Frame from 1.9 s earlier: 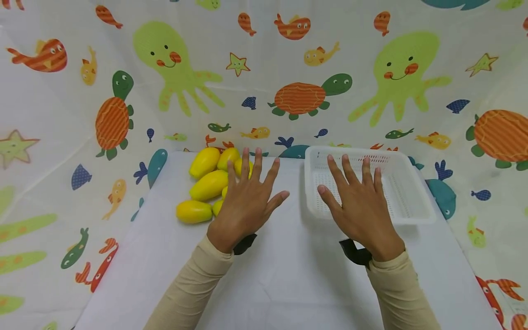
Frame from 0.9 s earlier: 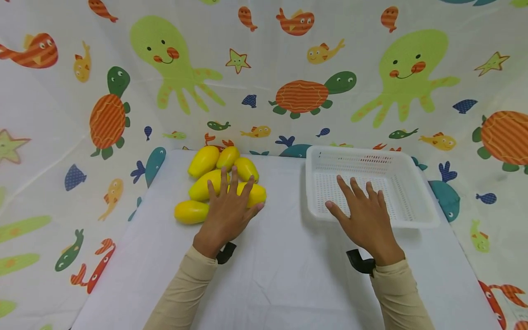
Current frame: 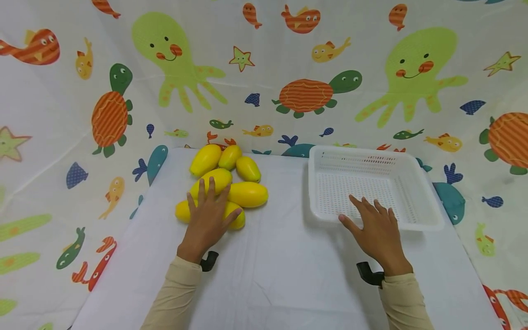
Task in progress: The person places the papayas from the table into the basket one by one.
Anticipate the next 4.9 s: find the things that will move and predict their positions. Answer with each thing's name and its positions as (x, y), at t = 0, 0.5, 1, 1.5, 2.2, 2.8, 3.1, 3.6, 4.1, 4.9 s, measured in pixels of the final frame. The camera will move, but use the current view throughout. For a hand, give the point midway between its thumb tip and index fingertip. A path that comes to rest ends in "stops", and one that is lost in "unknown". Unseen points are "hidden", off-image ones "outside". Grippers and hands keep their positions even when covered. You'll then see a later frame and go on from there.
white plastic basket: (374, 188) (374, 188) (374, 188) (372, 190) (365, 198) (357, 205) (353, 209) (349, 212) stops
right hand: (341, 208) (342, 216) (343, 219) (342, 223) (334, 233) (325, 244) (320, 249) (319, 248) (379, 208) (410, 192)

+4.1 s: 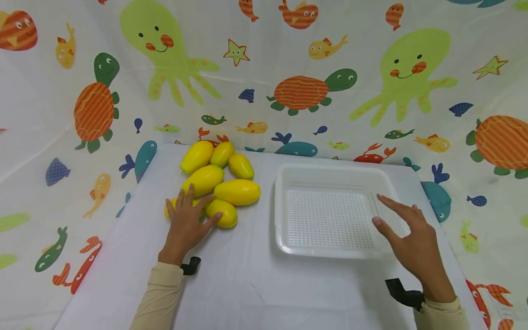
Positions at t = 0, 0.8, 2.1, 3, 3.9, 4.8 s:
white plastic basket: (342, 211) (342, 211) (337, 215) (330, 216) stops
small yellow papaya: (182, 208) (182, 208) (182, 208) (184, 209) (208, 194) (275, 181)
right hand: (372, 207) (401, 191) (386, 202) (379, 203) stops

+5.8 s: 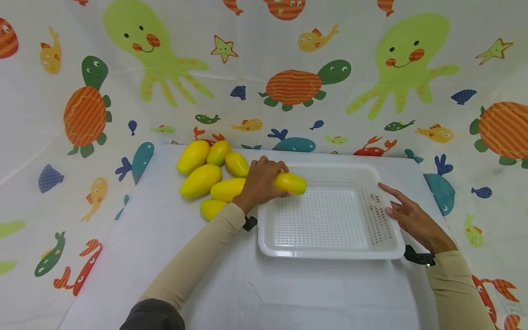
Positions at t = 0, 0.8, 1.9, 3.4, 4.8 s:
yellow papaya with green tip: (215, 211) (215, 211) (215, 211) (217, 213) (243, 204)
left hand: (286, 183) (287, 187) (280, 182) (218, 210) (244, 205)

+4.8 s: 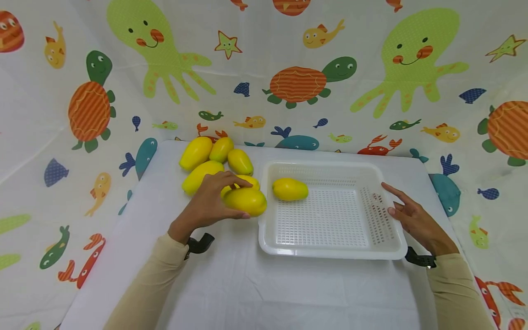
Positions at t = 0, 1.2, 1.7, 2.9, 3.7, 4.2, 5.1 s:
yellow papaya with green tip: (245, 202) (292, 203) (292, 205) (293, 210) (293, 214) stops
left hand: (246, 203) (293, 203) (294, 205) (293, 210) (293, 213) (291, 205) (245, 180)

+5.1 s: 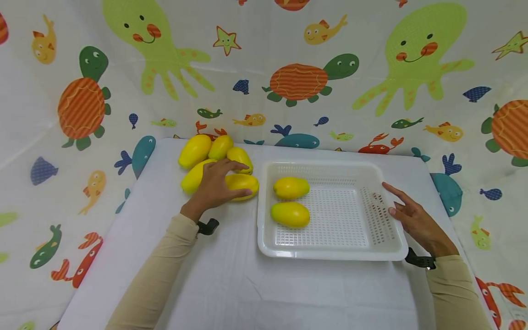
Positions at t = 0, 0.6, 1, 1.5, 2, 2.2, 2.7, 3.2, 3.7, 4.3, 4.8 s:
large yellow papaya: (236, 187) (236, 186) (236, 186) (234, 185) (243, 182) (252, 185) (279, 202) (305, 220) (309, 228) (300, 234) (301, 234)
left hand: (245, 181) (238, 185) (238, 185) (234, 184) (243, 183) (252, 186) (280, 203) (305, 220) (309, 227) (303, 234) (305, 234)

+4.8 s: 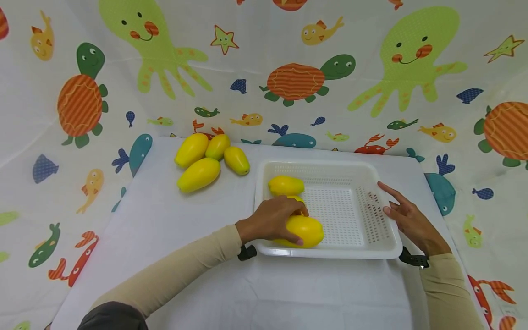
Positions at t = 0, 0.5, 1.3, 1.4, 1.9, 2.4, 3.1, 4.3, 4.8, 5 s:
large yellow papaya: (199, 175) (199, 175) (199, 175) (199, 175) (199, 175) (199, 175) (199, 175) (206, 183) (214, 176) (225, 171)
left hand: (301, 232) (299, 233) (294, 221) (291, 219) (269, 198) (237, 179) (205, 168) (205, 176) (213, 171) (223, 167)

